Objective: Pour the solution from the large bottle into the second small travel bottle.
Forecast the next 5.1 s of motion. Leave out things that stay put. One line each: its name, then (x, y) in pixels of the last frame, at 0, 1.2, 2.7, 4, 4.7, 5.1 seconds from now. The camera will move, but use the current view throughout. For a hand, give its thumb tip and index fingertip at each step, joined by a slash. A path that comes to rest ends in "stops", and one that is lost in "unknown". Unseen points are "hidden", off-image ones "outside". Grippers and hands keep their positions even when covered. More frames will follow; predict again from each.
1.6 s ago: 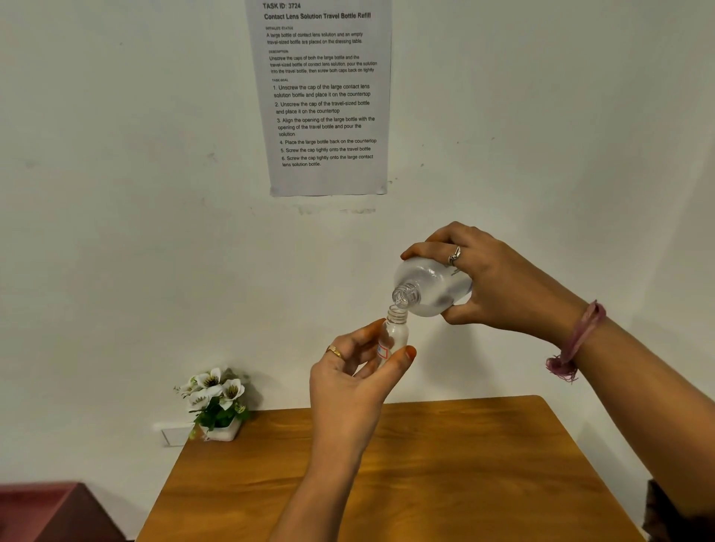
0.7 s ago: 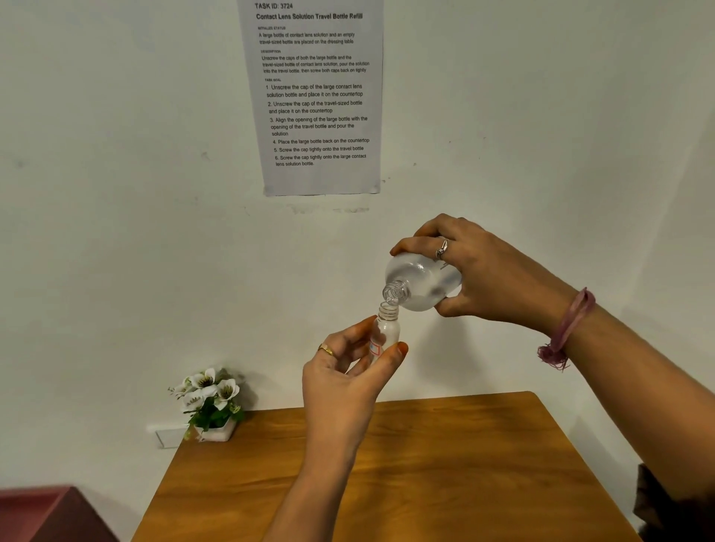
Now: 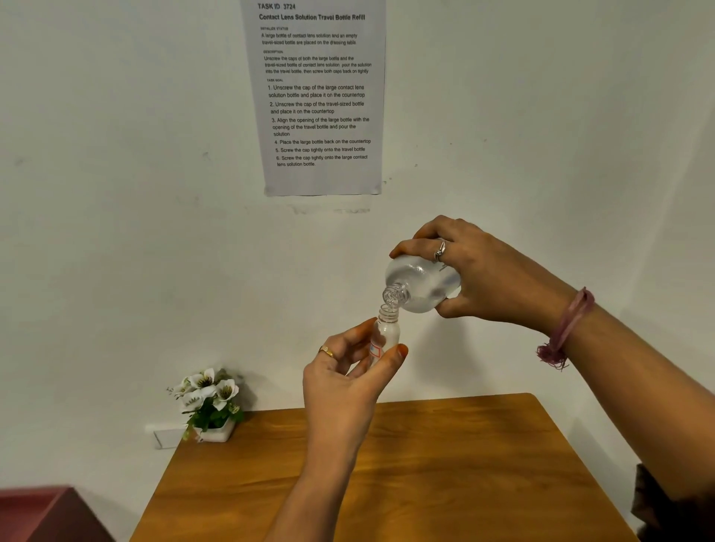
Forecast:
large clear solution bottle: (425, 282) (411, 285) (378, 285) (362, 278) stops
small clear travel bottle: (384, 334) (369, 339) (335, 336) (320, 330) stops
left hand: (403, 352)/(380, 324) (389, 356)/(366, 326) (353, 351)/(331, 324) (336, 344)/(315, 318) stops
right hand: (433, 301)/(394, 249) (421, 303)/(379, 252) (390, 303)/(346, 253) (374, 295)/(330, 248) stops

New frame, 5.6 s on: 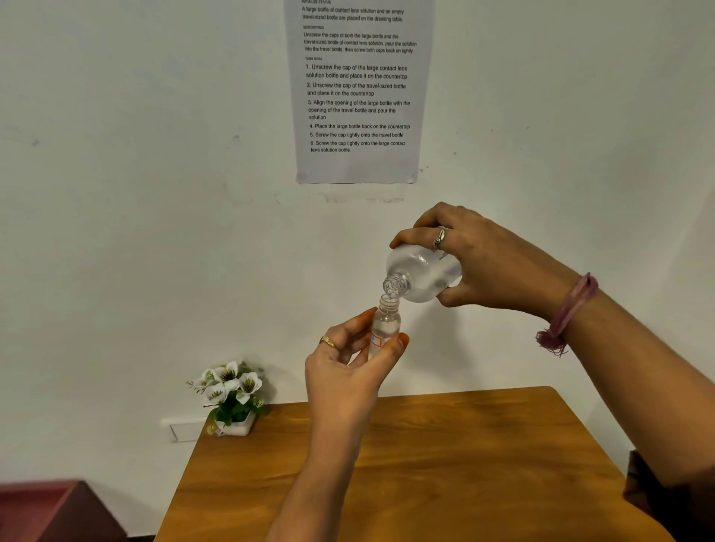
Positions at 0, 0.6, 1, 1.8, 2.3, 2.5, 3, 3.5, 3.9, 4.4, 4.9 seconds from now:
large clear solution bottle: (425, 273) (428, 271) (429, 270) (435, 273) (437, 272) (437, 272) (442, 272) (451, 277) (474, 311) (511, 400) (492, 484)
small clear travel bottle: (385, 325) (388, 325) (388, 326) (396, 326) (397, 327) (398, 328) (403, 328) (410, 329) (442, 349) (494, 452) outside
left hand: (403, 340)/(379, 311) (409, 340)/(382, 310) (409, 342)/(382, 311) (415, 341)/(389, 312) (417, 342)/(391, 312) (417, 344)/(391, 313) (423, 345)/(397, 312) (430, 347)/(402, 315) (464, 368)/(435, 336) (515, 470)/(492, 438) outside
right hand: (436, 292)/(393, 240) (439, 290)/(397, 237) (439, 290)/(395, 237) (443, 296)/(401, 239) (444, 294)/(403, 237) (445, 294)/(404, 237) (450, 295)/(406, 237) (452, 305)/(416, 242) (467, 346)/(448, 278) (503, 422)/(503, 361) (482, 507)/(487, 446)

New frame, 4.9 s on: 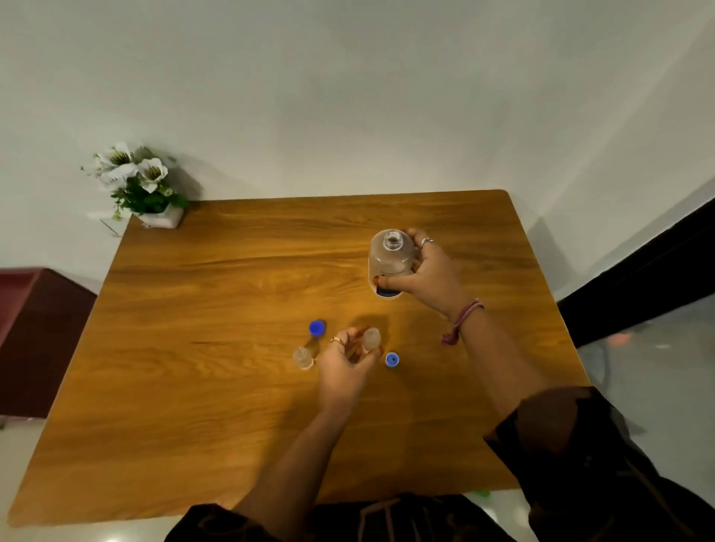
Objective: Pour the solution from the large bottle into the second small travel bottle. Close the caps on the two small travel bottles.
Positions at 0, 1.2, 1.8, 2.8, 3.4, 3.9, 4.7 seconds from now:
large clear solution bottle: (390, 264) (366, 299) stops
small clear travel bottle: (371, 340) (365, 359) stops
small clear travel bottle: (303, 358) (303, 358) (303, 358) (287, 340) (236, 249) (189, 131) (164, 38)
light blue small cap: (318, 356) (318, 356) (318, 356) (307, 333) (248, 235) (130, 51) outside
left hand: (382, 347)/(366, 329) (370, 366)/(344, 335) (305, 379)/(280, 341) (298, 352)/(291, 330) (254, 263)/(239, 230) (210, 156)/(184, 110) (187, 52)/(162, 14)
right hand: (374, 282)/(398, 233) (363, 324)/(389, 267) (322, 333)/(319, 323) (315, 339)/(316, 326) (267, 251)/(274, 214) (202, 94)/(182, 45) outside

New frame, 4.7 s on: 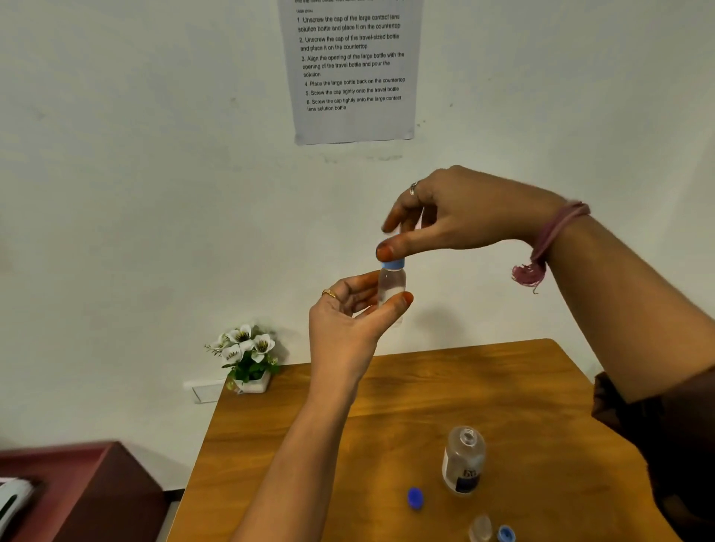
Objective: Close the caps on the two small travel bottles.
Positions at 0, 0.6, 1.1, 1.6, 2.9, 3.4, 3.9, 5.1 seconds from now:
small clear travel bottle: (391, 287) (397, 293) (397, 298) (402, 307) (421, 459) (436, 527) (438, 539) (438, 539)
light blue small cap: (506, 534) (506, 534) (506, 534) (506, 534) (506, 534) (506, 534) (506, 534) (520, 514)
light blue small cap: (393, 259) (400, 260) (399, 269) (401, 278) (422, 443) (436, 512) (437, 525) (437, 525)
left hand: (405, 293)/(382, 273) (410, 303)/(386, 280) (411, 309)/(389, 286) (418, 314)/(391, 290) (442, 472)/(412, 445) outside/(428, 516) outside (504, 538)/(478, 511)
right hand: (382, 247)/(378, 230) (385, 270)/(389, 256) (398, 280)/(377, 251) (402, 284)/(382, 260) (493, 398)/(483, 384) (501, 464)/(491, 453) (504, 506)/(492, 493) (520, 530)/(511, 502)

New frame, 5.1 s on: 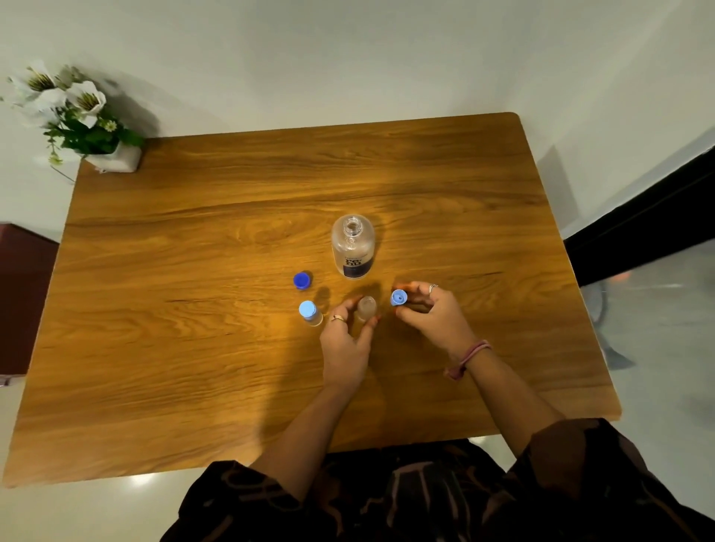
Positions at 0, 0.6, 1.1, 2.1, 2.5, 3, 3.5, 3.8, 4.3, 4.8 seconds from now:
small clear travel bottle: (365, 308) (342, 194) outside outside outside outside outside outside outside outside
light blue small cap: (399, 297) (393, 141) outside hidden hidden hidden hidden hidden hidden hidden
left hand: (376, 316)/(359, 295) (369, 213)/(340, 180) outside outside outside outside outside outside outside outside
right hand: (394, 310)/(395, 287) (388, 167)/(399, 120) outside unknown

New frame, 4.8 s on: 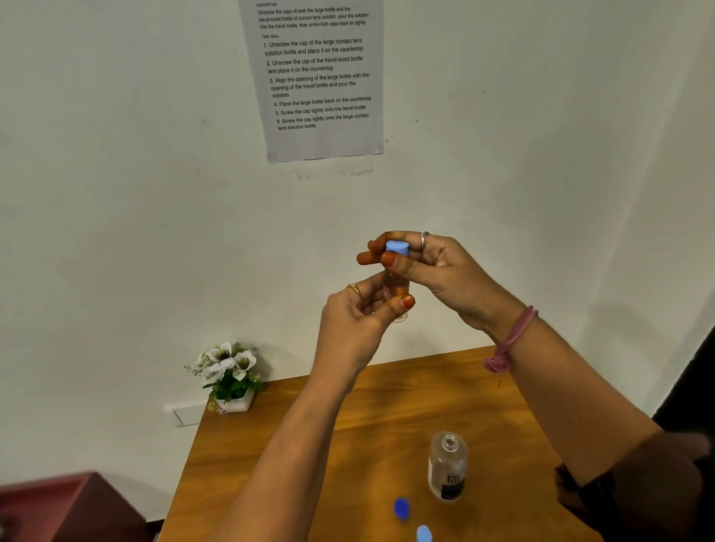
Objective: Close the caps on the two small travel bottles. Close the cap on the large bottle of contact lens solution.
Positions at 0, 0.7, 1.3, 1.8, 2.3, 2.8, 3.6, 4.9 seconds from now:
large clear solution bottle: (447, 466) (447, 466) (447, 466) (447, 466) (447, 466) (447, 466) (447, 466) (440, 394)
small clear travel bottle: (397, 288) (393, 298) (413, 336) (470, 442) (466, 532) (463, 541) stops
light blue small cap: (397, 251) (394, 263) (420, 310) (475, 423) (466, 520) (464, 529) stops
dark blue cap: (401, 508) (401, 508) (401, 508) (401, 508) (401, 508) (401, 508) (401, 508) (398, 364)
left hand: (409, 296)/(394, 271) (407, 304)/(389, 277) (419, 346)/(405, 315) (405, 445)/(396, 419) (391, 498)/(387, 477) (387, 499)/(384, 480) (398, 524)/(378, 487) (404, 381)/(391, 352)
right hand: (385, 254)/(370, 243) (381, 268)/(369, 249) (401, 343)/(414, 321) (459, 456)/(470, 427) outside/(464, 519) outside/(465, 528) (467, 476)/(473, 434) (436, 414)/(444, 378)

